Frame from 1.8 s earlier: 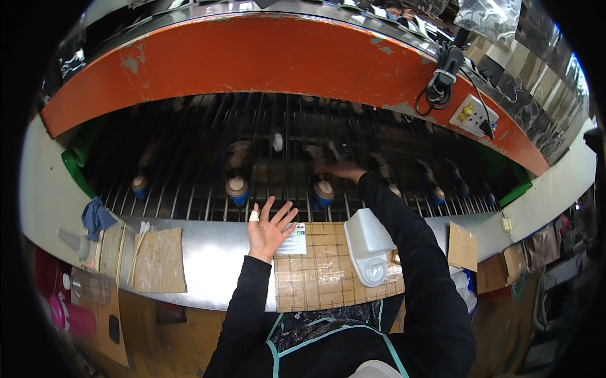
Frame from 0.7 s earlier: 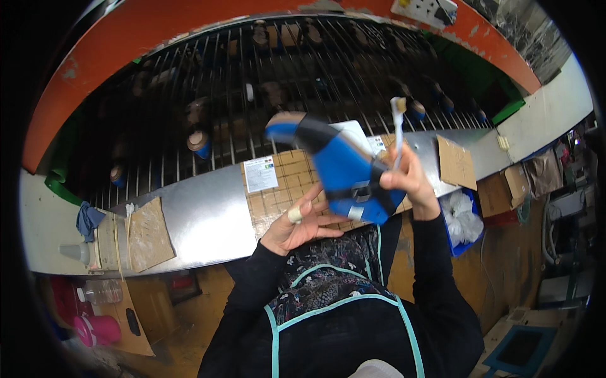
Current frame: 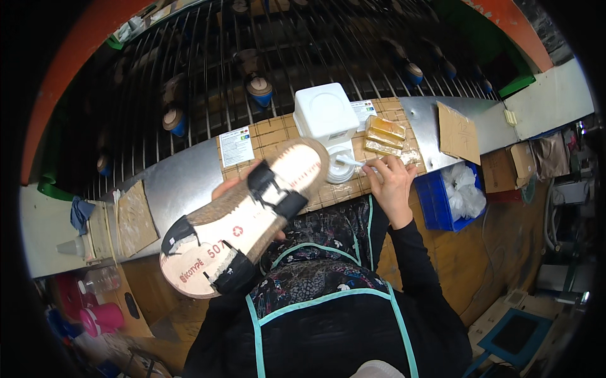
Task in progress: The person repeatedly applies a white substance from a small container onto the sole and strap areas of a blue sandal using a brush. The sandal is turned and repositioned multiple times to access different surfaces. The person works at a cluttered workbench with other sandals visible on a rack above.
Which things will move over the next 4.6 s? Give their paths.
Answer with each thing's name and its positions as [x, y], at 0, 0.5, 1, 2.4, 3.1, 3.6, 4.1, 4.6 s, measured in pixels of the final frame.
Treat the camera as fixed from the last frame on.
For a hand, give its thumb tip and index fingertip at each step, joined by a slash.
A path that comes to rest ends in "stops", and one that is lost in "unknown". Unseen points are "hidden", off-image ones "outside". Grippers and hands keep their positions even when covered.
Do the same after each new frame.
white glue brush: [352, 163] [357, 170] [346, 164] [310, 142] [317, 142] [317, 160] [310, 151] [302, 166]
black-strapped sandal on blue last: [244, 219] [235, 204] [270, 182] [267, 183] [270, 184] [268, 186] [265, 184] [251, 184]
left hand: [220, 199]/[252, 161] [195, 183]/[201, 147] [272, 172]/[247, 159] [277, 176]/[266, 171] [281, 171]/[270, 164] [280, 171]/[269, 164] [277, 166]/[267, 163] [266, 164]/[249, 158]
right hand: [367, 167]/[371, 166] [368, 168]/[371, 174] [356, 172]/[362, 163] [329, 151]/[333, 136] [341, 149]/[343, 136] [336, 164]/[337, 151] [337, 162]/[338, 148] [326, 172]/[328, 158]

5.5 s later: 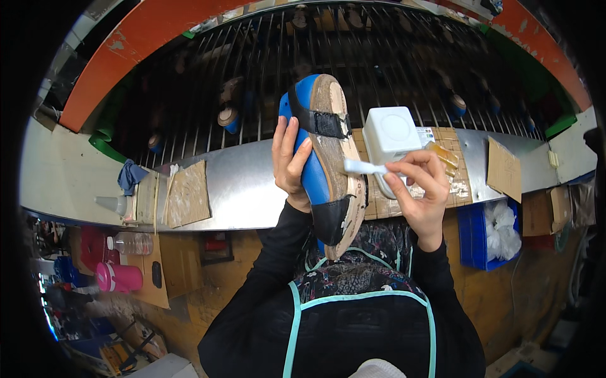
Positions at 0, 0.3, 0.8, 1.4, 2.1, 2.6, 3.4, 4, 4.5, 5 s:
white glue brush: [367, 168] [360, 195] [363, 181] [360, 161] [364, 207] [353, 176] [371, 201] [372, 177] [376, 181] [373, 153]
black-strapped sandal on blue last: [327, 165] [317, 166] [324, 168] [318, 169] [311, 161] [309, 160] [322, 150] [320, 146] [332, 143] [346, 148]
left hand: [338, 156]/[310, 142] [328, 153]/[302, 146] [331, 157]/[311, 151] [329, 160]/[297, 147] [324, 151]/[290, 134] [313, 148]/[290, 135] [317, 141]/[303, 118] [313, 137]/[302, 115] [321, 139]/[310, 115] [342, 172]/[334, 134]
right hand: [385, 180]/[389, 167] [378, 194]/[380, 182] [383, 185]/[386, 173] [374, 173]/[376, 163] [373, 215]/[372, 204] [365, 186]/[367, 177] [377, 208]/[379, 197] [381, 188]/[384, 178] [382, 191]/[386, 180] [382, 163]/[383, 151]

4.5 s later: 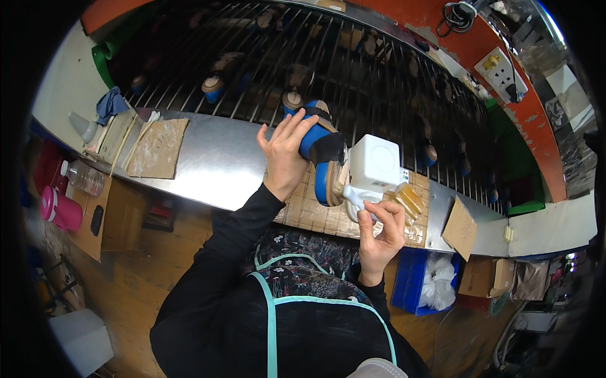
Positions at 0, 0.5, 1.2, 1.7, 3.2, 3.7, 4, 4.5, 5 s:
white glue brush: [356, 199] [366, 173] [360, 181] [374, 204] [355, 198] [354, 171] [359, 168] [364, 180] [353, 201]
black-strapped sandal on blue last: [323, 151] [334, 160] [333, 190] [337, 207] [325, 194] [323, 193] [323, 191] [328, 199] [326, 198]
left hand: [313, 144]/[315, 117] [321, 181]/[328, 144] [314, 238]/[335, 213] [317, 251]/[339, 228] [317, 176]/[327, 176] [322, 193]/[324, 175] [323, 194]/[323, 172] [327, 191]/[329, 178] [325, 175]/[332, 181]
right hand: [358, 210]/[365, 201] [370, 185]/[376, 174] [362, 189]/[367, 180] [381, 206]/[384, 198] [363, 209]/[371, 201] [362, 185]/[368, 178] [368, 181]/[374, 174] [371, 191]/[377, 182] [364, 209]/[369, 200]

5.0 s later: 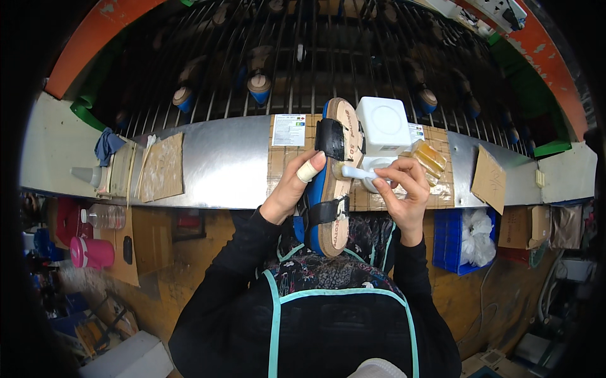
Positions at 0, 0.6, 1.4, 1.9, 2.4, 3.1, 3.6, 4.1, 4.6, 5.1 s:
white glue brush: [361, 174] [354, 177] [352, 172] [348, 197] [347, 195] [351, 204] [337, 193] [341, 197] [337, 191] [307, 202]
black-strapped sandal on blue last: [329, 177] [325, 170] [319, 162] [315, 161] [316, 163] [296, 166] [291, 164] [294, 161] [299, 166] [286, 200]
left hand: [320, 154]/[335, 156] [310, 143]/[330, 141] [304, 139]/[321, 136] [296, 133]/[318, 132] [296, 135]/[320, 133] [278, 139]/[299, 139] [282, 142]/[291, 138] [280, 131]/[297, 137] [284, 124]/[307, 133] [291, 173]/[324, 177]
right hand: [374, 180]/[377, 169] [367, 186]/[373, 174] [369, 183]/[373, 173] [364, 201]/[368, 190] [366, 201]/[370, 189] [363, 211]/[364, 201] [351, 205]/[355, 195] [352, 206]/[355, 193] [349, 198]/[349, 184] [323, 199]/[317, 185]

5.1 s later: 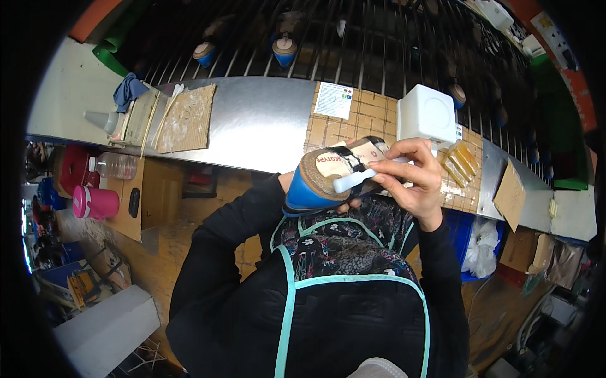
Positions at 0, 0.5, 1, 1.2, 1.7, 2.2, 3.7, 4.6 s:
white glue brush: [356, 179] [378, 157] [419, 102] [397, 153] [409, 143] [416, 153] [496, 168] [443, 75]
black-strapped sandal on blue last: [331, 173] [357, 155] [376, 149] [370, 144] [379, 155] [387, 138] [353, 52] [351, 47]
black-strapped sandal on blue last: [455, 91] [455, 91] [455, 91] [455, 91] [455, 91] [455, 91] [455, 91] [439, 79]
left hand: [344, 145]/[374, 156] [337, 113]/[365, 127] [354, 107]/[376, 119] [358, 111]/[369, 122] [378, 124]/[376, 132] [364, 106]/[380, 117] [329, 49]/[359, 62] [313, 69]/[339, 70]
right hand: [372, 179]/[372, 163] [398, 172]/[403, 159] [424, 130]/[429, 121] [408, 161]/[408, 154] [419, 154]/[410, 150] [426, 163]/[431, 153] [489, 171]/[474, 163] [429, 95]/[442, 80]

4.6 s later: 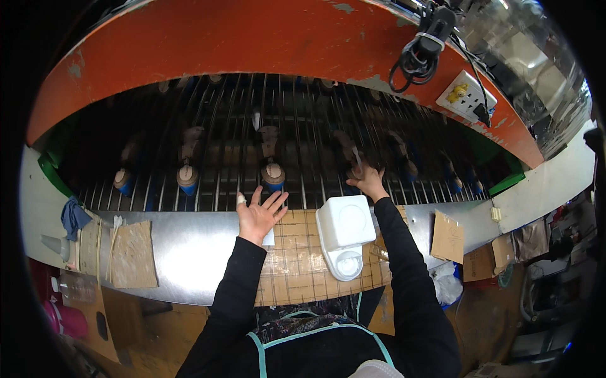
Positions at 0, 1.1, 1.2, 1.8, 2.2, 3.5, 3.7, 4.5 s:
white glue brush: [358, 159] [426, 203] [410, 239] [362, 262] [359, 261] [335, 272] [334, 258] [341, 248]
black-strapped sandal on blue last: [354, 168] [346, 247] [331, 290] [263, 312] [281, 313] [318, 290] [314, 290] [314, 286]
left hand: [238, 192]/[262, 186] [310, 261]/[336, 244] [319, 295]/[333, 270] [285, 324]/[243, 275] [268, 319]/[268, 275] [307, 269]/[301, 257] [307, 274]/[303, 262] [306, 269]/[311, 262]
right hand: [348, 184]/[358, 163] [401, 247]/[404, 218] [385, 284]/[391, 253] [371, 267]/[373, 265] [368, 266]/[371, 264] [344, 282]/[349, 271] [344, 270]/[349, 260] [354, 257]/[358, 248]

